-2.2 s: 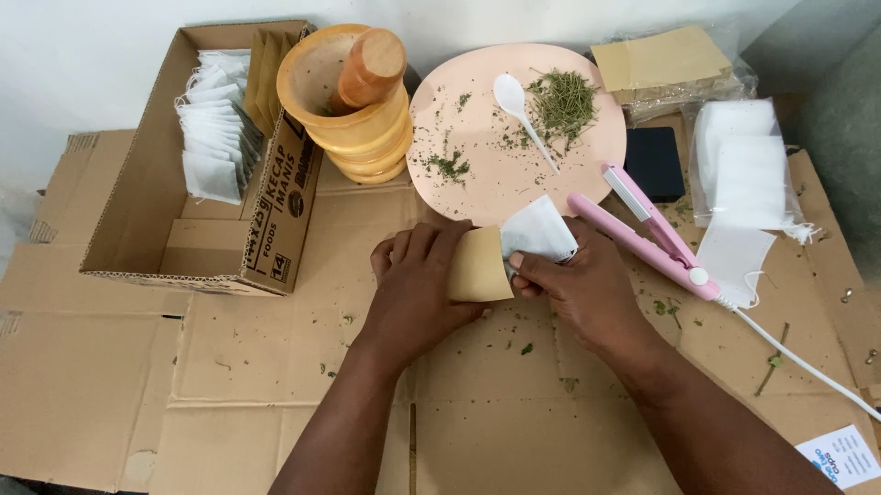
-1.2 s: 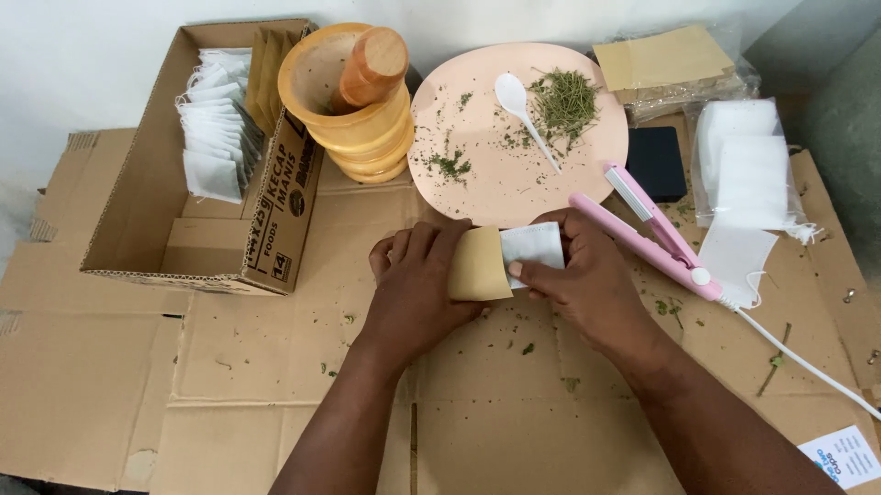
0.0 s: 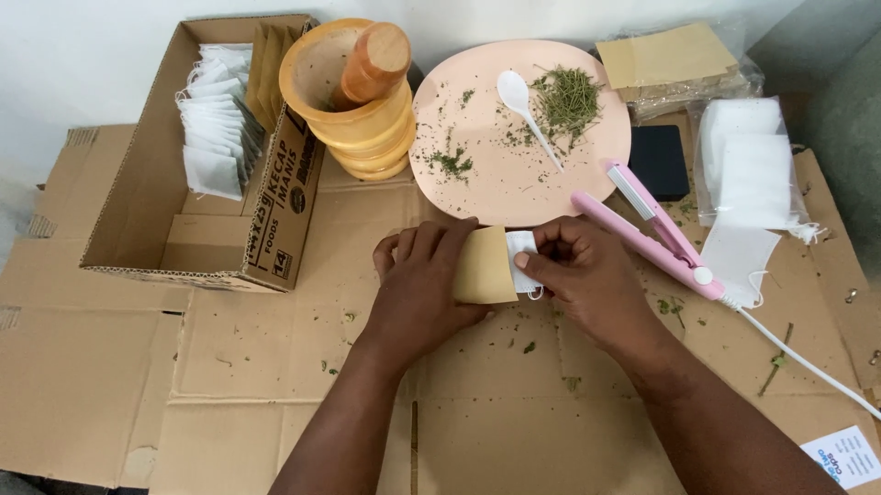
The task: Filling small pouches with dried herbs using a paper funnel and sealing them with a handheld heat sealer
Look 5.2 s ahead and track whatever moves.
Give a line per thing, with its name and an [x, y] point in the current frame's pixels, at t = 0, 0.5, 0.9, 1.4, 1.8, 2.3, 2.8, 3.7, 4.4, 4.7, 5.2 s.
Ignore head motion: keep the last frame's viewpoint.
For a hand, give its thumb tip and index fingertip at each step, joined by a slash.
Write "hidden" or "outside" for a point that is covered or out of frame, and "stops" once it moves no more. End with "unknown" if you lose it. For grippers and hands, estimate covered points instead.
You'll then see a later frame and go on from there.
brown kraft paper pouch: [480, 265] [480, 265] [484, 268] [491, 272] [494, 270] [497, 268] [488, 256] [484, 264] [498, 276] [495, 274] [465, 259]
left hand: [482, 311]/[475, 226] [481, 310]/[471, 224] [480, 313]/[476, 228] [489, 317]/[487, 230] [494, 313]/[488, 223] [499, 312]/[489, 223] [495, 282]/[453, 201] [465, 261]/[439, 193] [480, 281]/[461, 205] [476, 272]/[454, 206] [445, 246]/[425, 189]
right hand: [522, 261]/[526, 252] [525, 262]/[527, 252] [517, 269]/[527, 254] [512, 271]/[529, 266] [508, 262]/[528, 263] [517, 261]/[514, 255] [529, 260]/[523, 244] [513, 271]/[506, 231] [507, 291]/[507, 257] [507, 288]/[505, 257] [526, 269]/[516, 265]

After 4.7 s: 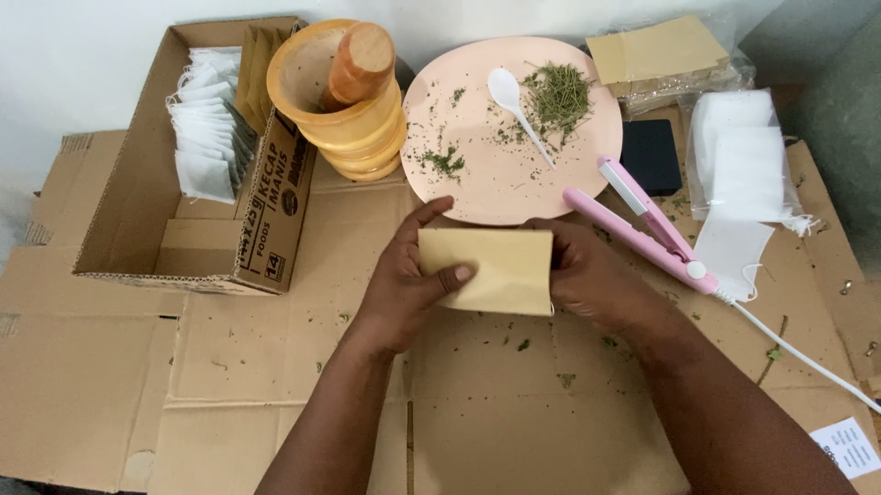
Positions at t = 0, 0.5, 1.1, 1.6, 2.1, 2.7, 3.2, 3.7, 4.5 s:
brown kraft paper pouch: [487, 271] [457, 256] [467, 278] [470, 276] [468, 272] [442, 248] [449, 249] [462, 257] [457, 248]
left hand: [469, 269]/[446, 204] [436, 244]/[417, 187] [409, 225]/[436, 198] [440, 244]/[438, 198] [439, 248]/[431, 195] [413, 232]/[397, 178] [420, 236]/[403, 179] [433, 245]/[417, 186] [427, 236]/[410, 179]
right hand: [499, 285]/[497, 253] [517, 265]/[507, 262] [505, 301]/[505, 286] [512, 286]/[497, 210] [526, 288]/[549, 303] [509, 294]/[495, 255] [511, 262]/[503, 249] [521, 251]/[518, 238] [514, 268]/[480, 255]

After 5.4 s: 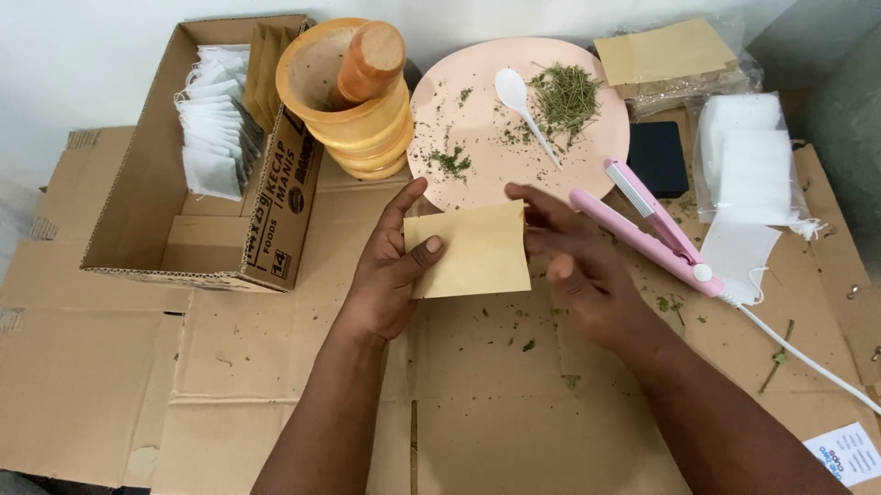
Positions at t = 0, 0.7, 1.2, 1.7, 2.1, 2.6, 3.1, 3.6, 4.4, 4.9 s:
brown kraft paper pouch: [468, 249] [473, 244] [494, 257] [490, 261] [493, 262] [487, 262] [484, 262] [472, 311] [460, 302] [451, 294]
left hand: [440, 237]/[421, 182] [447, 242]/[423, 183] [475, 260]/[463, 219] [460, 252]/[461, 224] [462, 253]/[464, 225] [456, 252]/[457, 224] [445, 248]/[447, 210] [474, 287]/[472, 275] [453, 260]/[458, 264] [443, 256]/[452, 259]
right hand: [560, 260]/[499, 244] [543, 236]/[550, 205] [545, 229]/[562, 202] [555, 226]/[559, 204] [546, 224]/[556, 200] [564, 215]/[554, 200] [537, 231]/[551, 205] [498, 264]/[504, 232] [502, 272]/[497, 233] [505, 273]/[498, 239]

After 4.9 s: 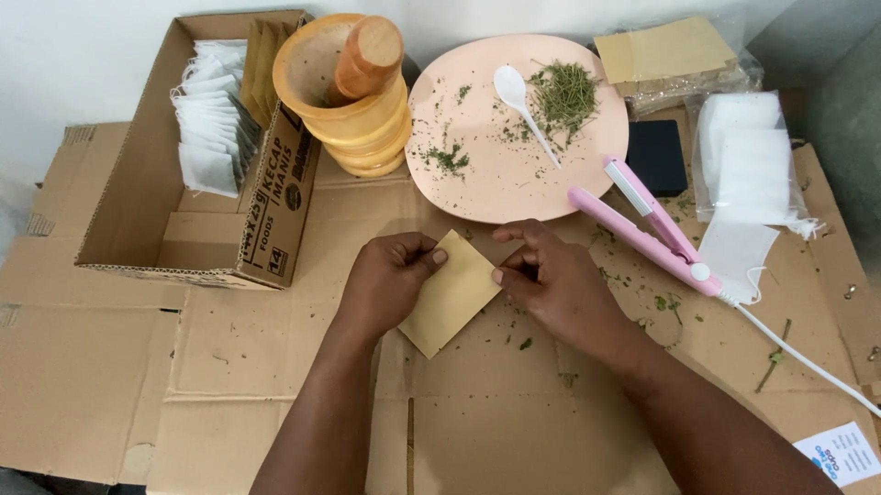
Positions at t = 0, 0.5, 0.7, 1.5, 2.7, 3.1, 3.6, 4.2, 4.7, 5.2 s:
brown kraft paper pouch: [449, 293] [447, 284] [448, 278] [480, 287] [488, 296] [488, 297] [488, 298] [489, 298] [482, 309] [486, 313]
pink handheld heat sealer: [652, 232] [633, 216] [634, 218] [552, 273] [542, 266] [541, 264] [541, 263] [542, 262] [536, 268] [533, 267]
left hand: [441, 255]/[450, 258] [436, 244]/[442, 252] [434, 238]/[442, 246] [460, 248]/[468, 259] [473, 248]/[481, 254] [475, 249]/[484, 256] [475, 250]/[484, 257] [474, 252]/[482, 255] [490, 260]/[485, 239] [483, 268]/[481, 241]
right hand: [504, 272]/[497, 238] [592, 226]/[627, 168] [602, 254]/[642, 190] [534, 301]/[519, 252] [520, 287]/[519, 248] stops

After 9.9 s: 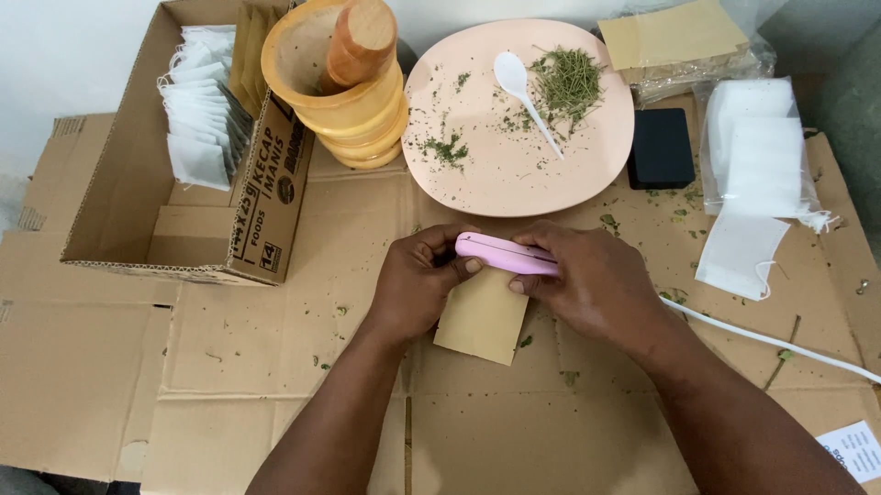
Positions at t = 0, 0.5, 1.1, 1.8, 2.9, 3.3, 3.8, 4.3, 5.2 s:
brown kraft paper pouch: [483, 307] [483, 307] [483, 307] [483, 306] [478, 296] [477, 296] [475, 294] [463, 257] [512, 211]
pink handheld heat sealer: [530, 258] [529, 259] [529, 258] [529, 258] [627, 189] [627, 190] [639, 209] stops
left hand: [483, 261]/[480, 231] [482, 261]/[480, 231] [482, 260]/[480, 232] [483, 258]/[480, 228] [465, 241]/[470, 237] [457, 236]/[468, 238] [450, 230]/[462, 230] [424, 213]/[434, 202] [491, 273]/[489, 242]
right hand: [523, 281]/[521, 246] [524, 282]/[523, 246] [521, 284]/[520, 247] [521, 279]/[521, 245] [605, 217]/[640, 157] [599, 226]/[643, 152] [507, 276]/[510, 265] [491, 292]/[506, 313] [534, 236]/[533, 264]

